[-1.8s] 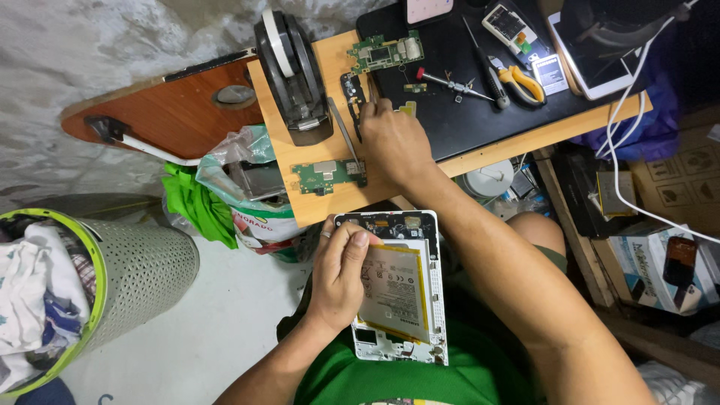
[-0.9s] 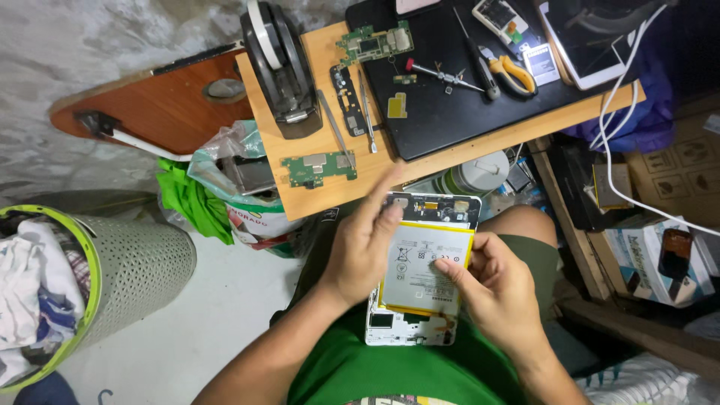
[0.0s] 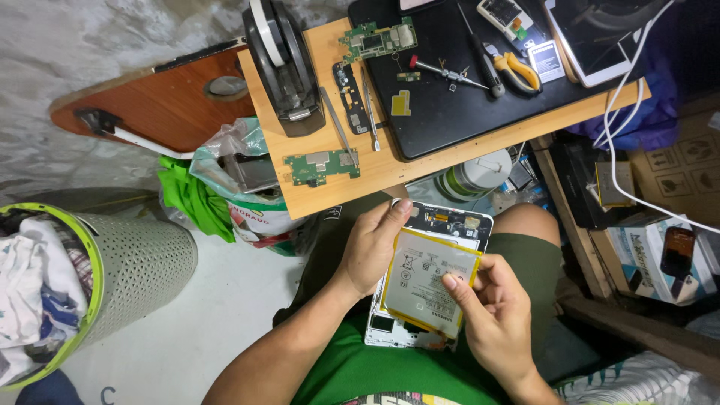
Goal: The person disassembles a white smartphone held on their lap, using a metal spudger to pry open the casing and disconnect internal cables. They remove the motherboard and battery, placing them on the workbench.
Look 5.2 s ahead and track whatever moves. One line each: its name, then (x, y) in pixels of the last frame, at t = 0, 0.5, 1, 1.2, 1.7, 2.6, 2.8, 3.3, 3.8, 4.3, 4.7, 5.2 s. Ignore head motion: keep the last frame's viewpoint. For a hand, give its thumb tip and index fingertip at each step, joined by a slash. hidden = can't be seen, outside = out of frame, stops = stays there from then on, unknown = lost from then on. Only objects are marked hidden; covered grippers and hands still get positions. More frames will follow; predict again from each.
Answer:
white smartphone chassis: (428, 277) (429, 277) (439, 268) (441, 272) (439, 271) (438, 272) (439, 273) (434, 250) (429, 250) (440, 258) (443, 261) (446, 261)
silver battery with yellow edges: (431, 281) (431, 284) (437, 275) (439, 279) (437, 276) (437, 278) (438, 280) (441, 246) (433, 247) (443, 257) (448, 260) (452, 262)
left hand: (402, 202)/(414, 226) (405, 205)/(418, 222) (433, 199)/(433, 222) (438, 203)/(430, 228) (434, 195)/(439, 219) (431, 197)/(441, 218) (431, 197)/(444, 211) (416, 167)/(432, 180) (393, 222)/(412, 232) (407, 231)/(416, 242) (414, 231)/(420, 247) (417, 233)/(426, 245)
right hand: (451, 282)/(455, 266) (451, 287)/(456, 269) (455, 257)/(452, 246) (447, 264)/(448, 250) (444, 255)/(447, 246) (449, 260)/(446, 251) (448, 255)/(447, 245) (446, 259)/(444, 242) (426, 256)/(425, 242) (440, 265)/(439, 250) (446, 269)/(444, 255) (449, 270)/(447, 255)

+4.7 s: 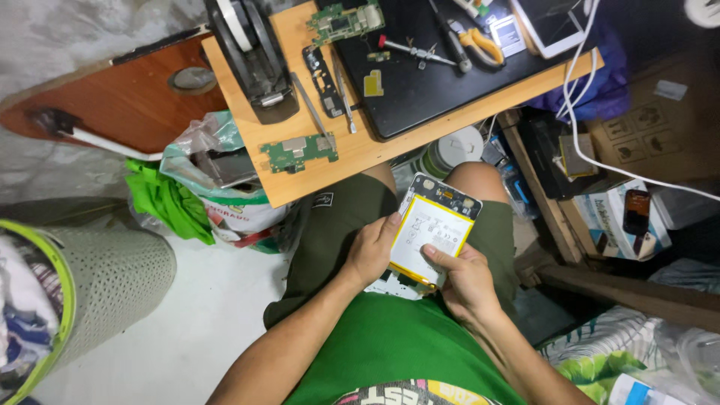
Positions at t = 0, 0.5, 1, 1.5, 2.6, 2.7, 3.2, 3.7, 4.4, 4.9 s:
white smartphone chassis: (425, 241) (428, 241) (434, 243) (422, 245) (415, 252) (415, 253) (414, 253) (414, 256) (413, 252) (417, 245)
silver battery with yellow edges: (430, 240) (434, 241) (438, 244) (429, 248) (419, 253) (418, 252) (416, 253) (416, 257) (417, 254) (423, 244)
left hand: (395, 213)/(403, 229) (398, 215)/(408, 227) (401, 220)/(407, 230) (432, 177)/(420, 193) (428, 190)/(428, 208) (429, 191)/(428, 209) (426, 193)/(430, 209) (429, 192)/(429, 210) (423, 192)/(427, 207) (414, 181)/(411, 197)
right hand: (429, 248)/(426, 235) (432, 249)/(429, 235) (453, 233)/(453, 220) (428, 224)/(443, 218) (422, 217)/(438, 219) (424, 214)/(437, 218) (427, 214)/(434, 221) (432, 215)/(438, 221) (427, 223)/(441, 230) (432, 240)/(431, 229)

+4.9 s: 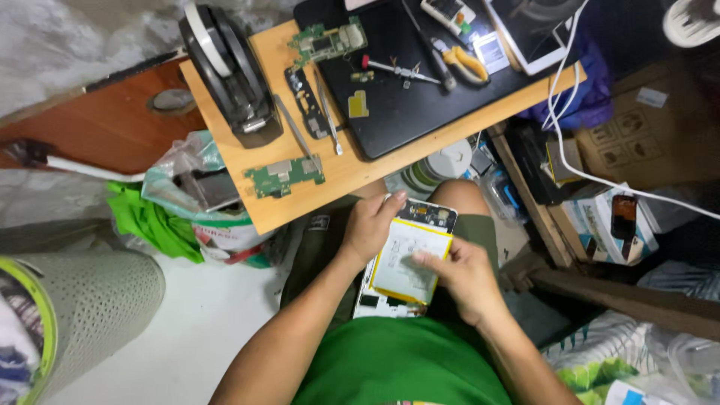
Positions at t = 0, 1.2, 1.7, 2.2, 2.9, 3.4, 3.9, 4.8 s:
white smartphone chassis: (405, 261) (405, 259) (404, 259) (409, 257) (428, 248) (413, 258) (425, 259) (429, 263)
silver battery with yellow edges: (411, 261) (406, 262) (408, 263) (412, 261) (425, 255) (405, 277) (425, 276) (477, 237)
left hand: (399, 197)/(398, 212) (383, 207)/(383, 198) (362, 171)/(372, 161) (301, 73)/(291, 70) (445, 201)/(415, 206) (427, 229)/(412, 226) (451, 228)/(423, 220) (445, 221)/(418, 213)
right hand: (419, 257)/(419, 245) (400, 265)/(396, 258) (402, 267)/(398, 257) (407, 265)/(402, 255) (428, 263)/(425, 250) (407, 284)/(405, 275) (424, 281)/(421, 274) (444, 272)/(451, 277)

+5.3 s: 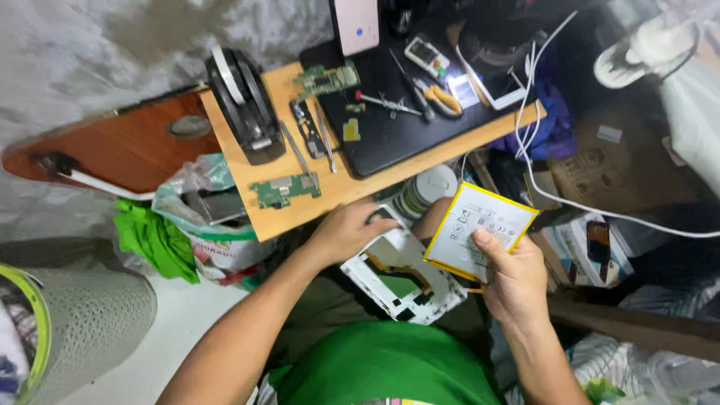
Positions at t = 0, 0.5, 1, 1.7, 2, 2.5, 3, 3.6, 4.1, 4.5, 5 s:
white smartphone chassis: (399, 268) (357, 257) (345, 240) (357, 256) (349, 264) (327, 270) (327, 268) (322, 268) (329, 268) (369, 256) (360, 262)
silver battery with yellow edges: (479, 233) (462, 223) (438, 244) (399, 255) (383, 247) (357, 245) (368, 239) (422, 197) (469, 216) (533, 279) (521, 267)
left hand: (389, 220)/(378, 212) (290, 236)/(300, 229) (279, 245)/(297, 236) (328, 296)/(332, 261) (325, 302)/(325, 292) (302, 283)/(301, 280) (303, 282)/(298, 268) (300, 285)/(292, 266) (308, 286)/(310, 272) (344, 268)/(346, 250) (336, 273)/(338, 254)
right hand: (479, 234)/(477, 215) (464, 224)/(459, 208) (437, 245)/(429, 227) (400, 257)/(392, 246) (384, 249)/(376, 239) (358, 244)/(354, 238) (369, 233)/(361, 232) (418, 210)/(417, 188) (467, 237)/(474, 204) (539, 292)/(536, 283) (528, 276)/(528, 271)

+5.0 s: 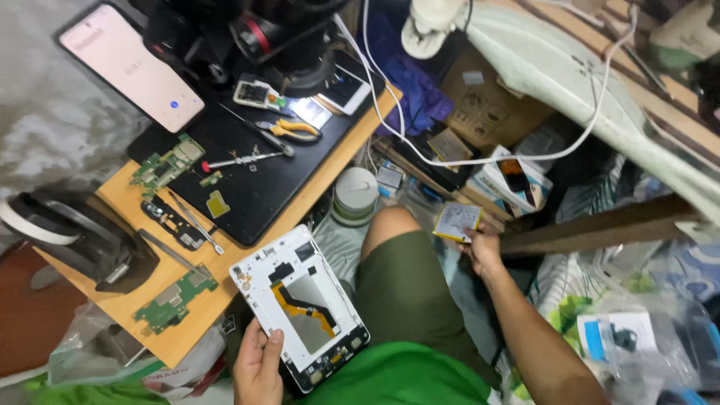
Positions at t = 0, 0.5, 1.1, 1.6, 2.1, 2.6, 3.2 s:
left hand: (278, 334)/(274, 312) (276, 338)/(271, 316) (271, 330)/(273, 308) (257, 341)/(262, 312) (235, 323)/(253, 285) (260, 318)/(262, 289) (264, 312)/(263, 283)
right hand: (465, 227)/(464, 222) (449, 173)/(449, 170) (378, 255)/(372, 239) (319, 294)/(305, 275) (319, 286)/(304, 267) (308, 282)/(306, 251) (263, 291)/(255, 288)

